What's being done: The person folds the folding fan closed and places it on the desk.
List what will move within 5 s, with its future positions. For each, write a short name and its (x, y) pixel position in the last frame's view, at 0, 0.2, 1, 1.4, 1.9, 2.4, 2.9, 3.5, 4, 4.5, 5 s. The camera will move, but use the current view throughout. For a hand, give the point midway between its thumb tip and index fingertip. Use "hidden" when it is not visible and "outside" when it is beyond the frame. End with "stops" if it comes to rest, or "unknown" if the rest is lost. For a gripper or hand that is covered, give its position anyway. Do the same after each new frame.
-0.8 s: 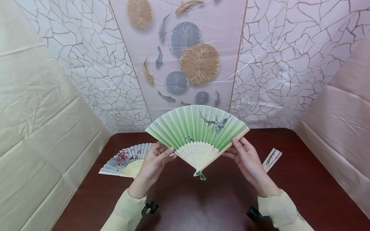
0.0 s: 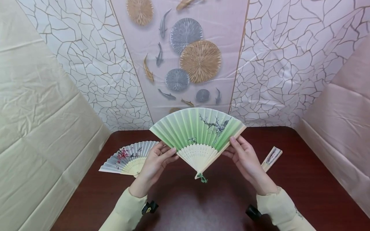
green folding fan with tassel: (198, 138) (198, 138) (198, 143) (198, 144) (198, 146) (199, 147) (199, 149) (200, 152) (200, 155) stops
left hand: (179, 143) (179, 144) (182, 147) (182, 148) (184, 149) (187, 150) (187, 151) (191, 154) (192, 157) (193, 158) (197, 159)
right hand: (230, 134) (229, 134) (227, 137) (225, 138) (224, 138) (223, 139) (222, 140) (220, 143) (219, 146) (220, 150) (220, 151)

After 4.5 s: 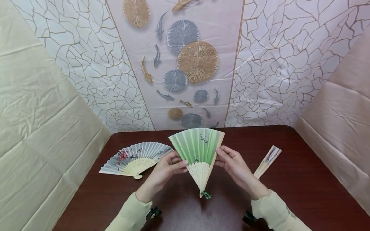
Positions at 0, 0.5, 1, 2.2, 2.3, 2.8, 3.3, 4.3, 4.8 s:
green folding fan with tassel: (198, 156) (200, 157) (199, 158) (199, 163) (199, 164) (198, 165) (200, 167) (200, 169) (199, 170)
left hand: (192, 158) (195, 159) (195, 160) (195, 162) (195, 163) (196, 164) (199, 165) stops
right hand: (218, 150) (218, 151) (217, 151) (212, 155) (211, 156) (209, 158) (209, 159) (208, 160) (205, 159)

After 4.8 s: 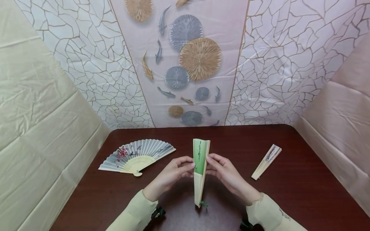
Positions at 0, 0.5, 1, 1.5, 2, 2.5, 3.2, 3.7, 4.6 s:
green folding fan with tassel: (200, 168) (199, 170) (202, 171) (207, 160) (211, 142) (212, 143) (214, 146) stops
left hand: (200, 164) (199, 166) (201, 166) (203, 167) (207, 168) (212, 166) stops
right hand: (207, 158) (206, 158) (207, 159) (213, 149) (218, 130) (217, 129) (219, 133) (219, 134) (219, 139)

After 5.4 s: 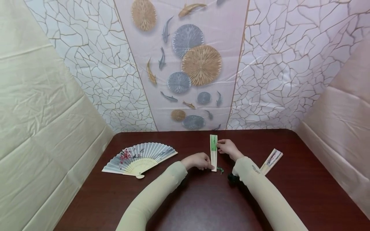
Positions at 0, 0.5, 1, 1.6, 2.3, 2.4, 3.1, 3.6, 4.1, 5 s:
grey folding fan with red blossoms: (140, 158) (140, 158) (140, 158) (140, 158) (140, 158) (141, 159) (144, 159) (146, 160) (148, 160) (151, 155)
left hand: (213, 167) (195, 157) (158, 147) (118, 154) (110, 163) (110, 165) (114, 169) (116, 170) (118, 169) (120, 171)
right hand: (220, 142) (218, 139) (206, 138) (186, 148) (179, 158) (177, 158) (174, 159) (173, 159) (173, 159) (176, 151)

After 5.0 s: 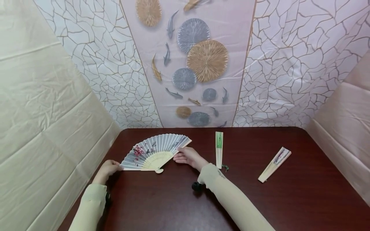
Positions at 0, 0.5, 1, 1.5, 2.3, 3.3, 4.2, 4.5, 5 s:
grey folding fan with red blossoms: (156, 152) (157, 140) (161, 122) (166, 105) (192, 97) (206, 106) (206, 119) (205, 124) (204, 124)
left hand: (126, 167) (125, 160) (122, 142) (119, 128) (138, 121) (151, 123) (158, 126) (161, 126) (161, 125)
right hand: (181, 149) (185, 142) (193, 130) (205, 120) (238, 120) (249, 128) (243, 129) (241, 129) (235, 129)

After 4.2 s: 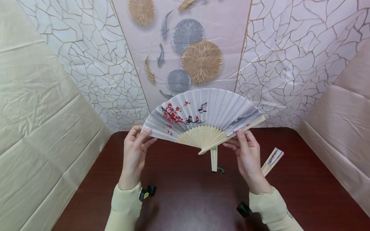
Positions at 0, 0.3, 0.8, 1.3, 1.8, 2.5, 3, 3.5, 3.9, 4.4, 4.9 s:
grey folding fan with red blossoms: (204, 122) (203, 127) (201, 127) (198, 127) (199, 128) (197, 129) (194, 134) (195, 138) (195, 140) (195, 142) (195, 144)
left hand: (152, 129) (155, 129) (156, 128) (156, 128) (177, 134) (187, 140) (186, 143) (188, 146) (188, 147) (190, 148) (191, 150)
right hand: (239, 131) (238, 131) (231, 131) (220, 139) (222, 138) (217, 140) (212, 144) (210, 146) (209, 147) (209, 148) (207, 150)

